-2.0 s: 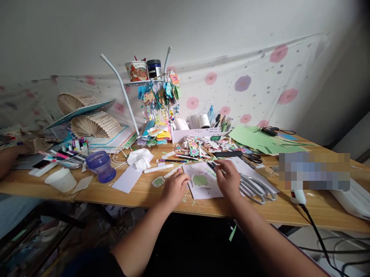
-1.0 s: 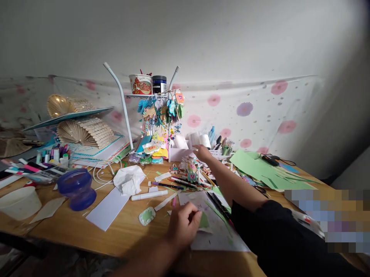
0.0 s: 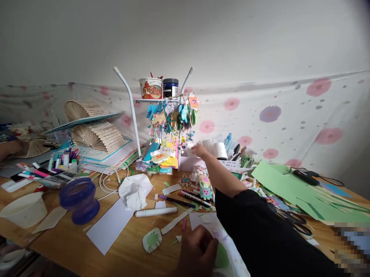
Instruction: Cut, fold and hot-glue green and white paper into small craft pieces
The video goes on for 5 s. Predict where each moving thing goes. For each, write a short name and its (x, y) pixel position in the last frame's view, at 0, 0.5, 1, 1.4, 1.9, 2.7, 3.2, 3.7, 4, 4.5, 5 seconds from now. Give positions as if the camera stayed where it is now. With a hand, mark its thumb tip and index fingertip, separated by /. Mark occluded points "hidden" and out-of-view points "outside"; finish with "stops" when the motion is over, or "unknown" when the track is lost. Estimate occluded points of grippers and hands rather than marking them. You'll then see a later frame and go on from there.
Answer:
white tissue piece: (190, 149) (190, 149) (189, 151) (193, 150) (203, 188) (199, 198) (194, 204) (207, 247) (201, 224) (199, 218) (211, 219)
large white tissue sheet: hidden hidden hidden hidden hidden hidden hidden hidden (204, 154) (223, 212) (223, 212)
left hand: (213, 241)/(211, 251) (212, 237)/(211, 250) (214, 242)/(211, 253) (213, 239)/(211, 252) (198, 216)/(196, 202) (207, 234)/(204, 231) (207, 246)/(206, 246) (206, 247)/(206, 248) (205, 241)/(209, 234) (202, 232)/(203, 220) (206, 232)/(187, 195)

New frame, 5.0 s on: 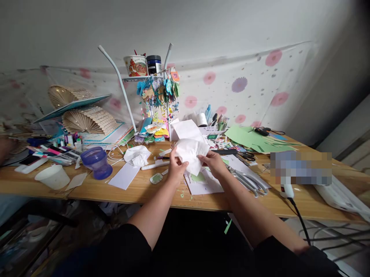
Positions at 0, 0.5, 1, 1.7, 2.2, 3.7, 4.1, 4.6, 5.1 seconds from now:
large silver scissors: (243, 178) (243, 178) (243, 178) (243, 178) (243, 178) (227, 164) (235, 165) (233, 210) (223, 211)
white tissue piece: (191, 154) (192, 154) (194, 159) (194, 153) (180, 159) (202, 179) (201, 171) (181, 154) (196, 166)
left hand: (189, 163)/(177, 148) (186, 159)/(183, 154) (185, 159)/(185, 156) (177, 153)/(187, 154) (182, 155)/(180, 153) (204, 186)/(203, 178) (198, 176)/(196, 172) (177, 160)/(175, 157) (190, 168)/(189, 166)
right hand: (197, 157)/(198, 157) (207, 153)/(203, 153) (205, 158)/(206, 160) (210, 160)/(206, 155) (213, 164)/(206, 162) (215, 168)/(218, 159) (222, 166)/(227, 160) (245, 230)/(225, 206) (225, 225)/(211, 204)

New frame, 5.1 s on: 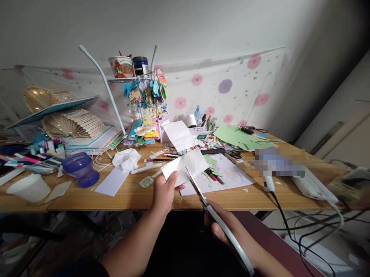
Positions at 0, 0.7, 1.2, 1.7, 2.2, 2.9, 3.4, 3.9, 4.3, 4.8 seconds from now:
large silver scissors: (209, 210) (209, 208) (208, 208) (206, 205) (206, 208) (210, 204) (226, 175) (233, 170) (237, 176) (242, 174)
white tissue piece: (185, 167) (182, 169) (181, 173) (185, 173) (184, 175) (188, 171) (215, 162) (215, 162) (210, 165) (211, 154)
small white tissue strip: hidden hidden hidden hidden hidden hidden (189, 162) (174, 151) (169, 158) (169, 158)
left hand: (178, 170)/(178, 167) (180, 171)/(181, 170) (183, 174)/(183, 173) (186, 176)/(186, 176) (177, 175)/(181, 163) (184, 177)/(185, 171) (185, 164)/(182, 165) (175, 161)/(174, 154) (205, 170)/(199, 162) (203, 155)/(203, 158)
right hand: (211, 225)/(199, 204) (206, 217)/(199, 206) (214, 219)/(201, 201) (209, 214)/(197, 198) (212, 221)/(194, 202) (215, 212)/(197, 197) (224, 171)/(215, 174) (226, 175)/(225, 167) (226, 176)/(231, 167) (234, 175)/(233, 167)

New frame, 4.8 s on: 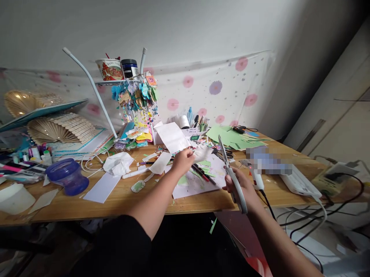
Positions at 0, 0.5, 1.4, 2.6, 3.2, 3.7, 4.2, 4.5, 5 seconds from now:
large silver scissors: (231, 174) (217, 200) (211, 198) (219, 175) stops
white tissue piece: (200, 155) (151, 191) (150, 197) (173, 173) (181, 169) (180, 170) (179, 174) (179, 175) (176, 171)
left hand: (194, 157)/(194, 160) (165, 175)/(163, 177) (165, 181)/(166, 183) (172, 172)/(172, 170) (177, 176)/(173, 167) (177, 175)/(172, 167) (177, 175)/(175, 175) (176, 176)/(173, 181) (174, 173)/(172, 176)
right hand: (223, 175)/(223, 168) (219, 218)/(212, 188) (208, 206)/(203, 191) (179, 176)/(178, 181) (185, 170)/(192, 178) (185, 170)/(192, 170) (181, 175)/(188, 169) (182, 175)/(187, 170) (179, 179)/(182, 167)

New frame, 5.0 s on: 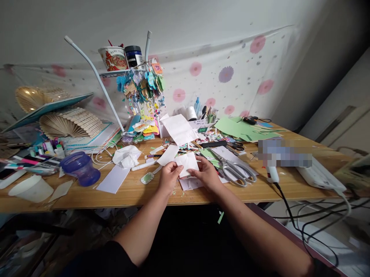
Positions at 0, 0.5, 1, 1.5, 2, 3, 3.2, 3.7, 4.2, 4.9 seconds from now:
left hand: (184, 166)/(181, 169) (186, 168)/(185, 168) (185, 168)/(184, 168) (188, 170)/(185, 161) (185, 171)/(185, 165) (186, 170)/(182, 173) (186, 170)/(179, 166) (187, 168)/(186, 169) (175, 162)/(173, 170) (185, 166)/(180, 170)
right hand: (189, 172)/(191, 160) (188, 172)/(190, 160) (196, 163)/(195, 158) (195, 168)/(192, 167) (194, 170)/(190, 166) (194, 165)/(197, 168) (194, 165)/(198, 169) (193, 166)/(197, 167) (201, 161)/(202, 160) (201, 165)/(202, 157)

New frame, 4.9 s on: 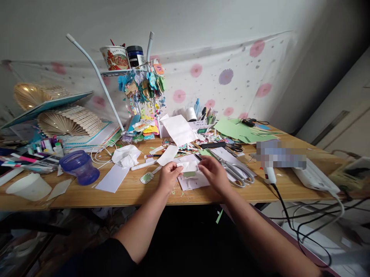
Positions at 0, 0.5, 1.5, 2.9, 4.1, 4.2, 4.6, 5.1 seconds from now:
large silver scissors: (231, 167) (232, 166) (234, 203) (227, 201) (230, 167) (229, 166) (247, 175) (247, 175)
white tissue piece: (188, 165) (185, 160) (189, 159) (200, 161) (180, 166) (182, 168) (185, 172) (184, 171)
left hand: (185, 166)/(180, 170) (181, 159)/(177, 165) (186, 158)/(179, 165) (201, 160)/(192, 166) (181, 166)/(176, 171) (183, 167)/(177, 172) stops
right hand: (201, 165)/(202, 157) (232, 168)/(234, 161) (229, 211)/(221, 195) (221, 206)/(216, 199) (234, 170)/(236, 165) (228, 168)/(228, 163) (207, 167)/(207, 167) (216, 156)/(214, 152)

